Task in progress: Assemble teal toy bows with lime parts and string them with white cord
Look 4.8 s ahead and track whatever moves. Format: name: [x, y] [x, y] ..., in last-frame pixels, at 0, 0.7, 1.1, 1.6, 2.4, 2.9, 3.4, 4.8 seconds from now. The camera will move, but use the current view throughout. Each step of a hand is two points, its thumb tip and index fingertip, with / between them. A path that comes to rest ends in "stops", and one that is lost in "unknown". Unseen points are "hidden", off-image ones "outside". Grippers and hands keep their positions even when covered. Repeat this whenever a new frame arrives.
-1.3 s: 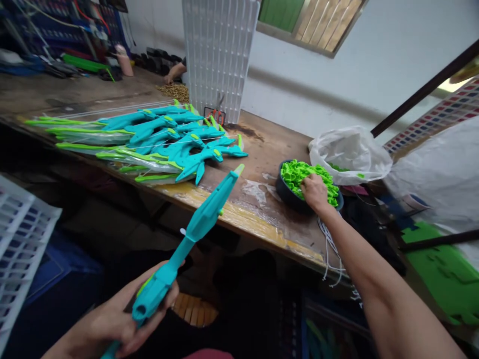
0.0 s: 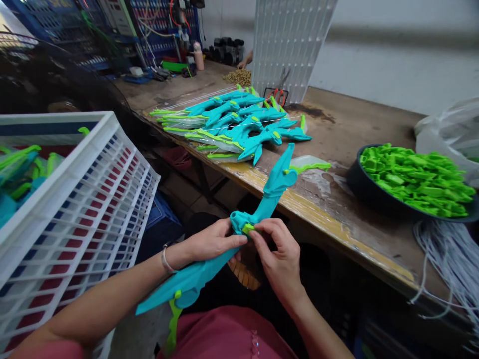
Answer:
teal toy bow with lime limbs: [243, 225] [246, 227] [245, 229] [246, 234] [240, 233] [240, 233] [239, 236] [235, 240]
lime plastic cap: [248, 229] [251, 233] [249, 234] [249, 241] [248, 239] [247, 237] [242, 242] [237, 247]
left hand: [252, 238]/[247, 241] [258, 242]/[254, 244] [258, 240]/[256, 245] [260, 245]/[253, 251] [247, 227]/[249, 256] [248, 249]/[250, 254] [255, 250]/[244, 259] [247, 254]/[237, 260]
right hand: [254, 232]/[252, 233] [259, 235]/[258, 236] [256, 237]/[254, 241] [258, 244]/[255, 250] [252, 245]/[250, 238] [252, 244]/[249, 236] [247, 255]/[244, 244] [243, 259]/[240, 251]

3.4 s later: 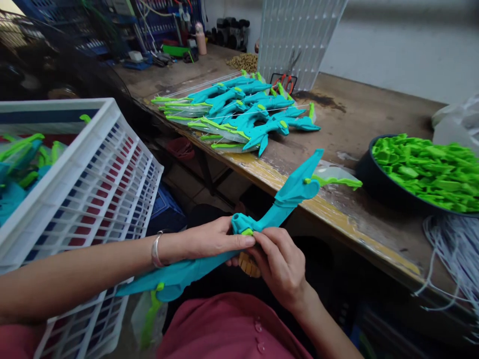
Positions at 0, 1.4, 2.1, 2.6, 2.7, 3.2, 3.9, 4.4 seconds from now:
teal toy bow with lime limbs: [245, 226] [241, 230] [196, 259] [206, 261] [214, 260] [219, 261] [217, 255] [217, 254]
lime plastic cap: [248, 232] [243, 238] [198, 269] [207, 271] [213, 270] [218, 270] [214, 264] [215, 261]
left hand: [262, 240]/[250, 249] [253, 244]/[243, 250] [202, 269]/[205, 265] [213, 272]/[212, 273] [218, 272]/[217, 269] [216, 269]/[220, 266] [219, 263]/[219, 263] [220, 261]/[218, 262]
right hand: [253, 245]/[251, 234] [249, 249]/[247, 241] [204, 273]/[216, 245] [214, 274]/[223, 253] [218, 273]/[227, 253] [222, 271]/[231, 248] [219, 269]/[226, 254] [221, 261]/[229, 246]

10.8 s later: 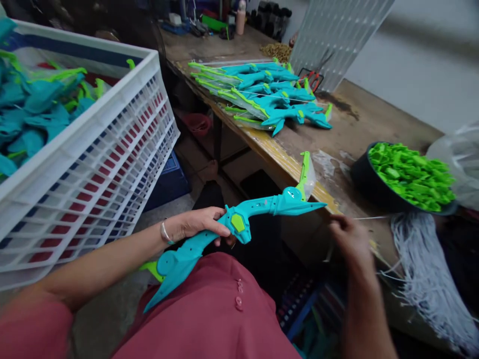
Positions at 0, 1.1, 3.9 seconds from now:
teal toy bow with lime limbs: [234, 219] [230, 218] [217, 237]
lime plastic cap: [238, 222] [234, 223] [217, 244]
white cord: [365, 218] hidden [281, 220]
left hand: [231, 237]/[236, 232] [228, 228]/[231, 223] [202, 251]/[205, 240]

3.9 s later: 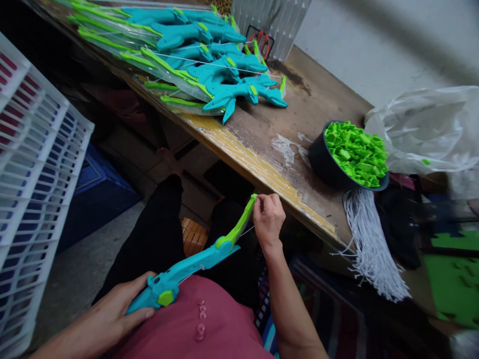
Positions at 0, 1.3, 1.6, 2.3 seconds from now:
teal toy bow with lime limbs: [165, 285] [194, 267] [200, 268] [38, 297]
lime plastic cap: [166, 297] [194, 279] [202, 277] hidden
white cord: [246, 231] hidden [229, 221] [17, 340]
left hand: [151, 305]/[157, 279] [41, 261]/[34, 261] [70, 238]/[74, 239] outside/[45, 294]

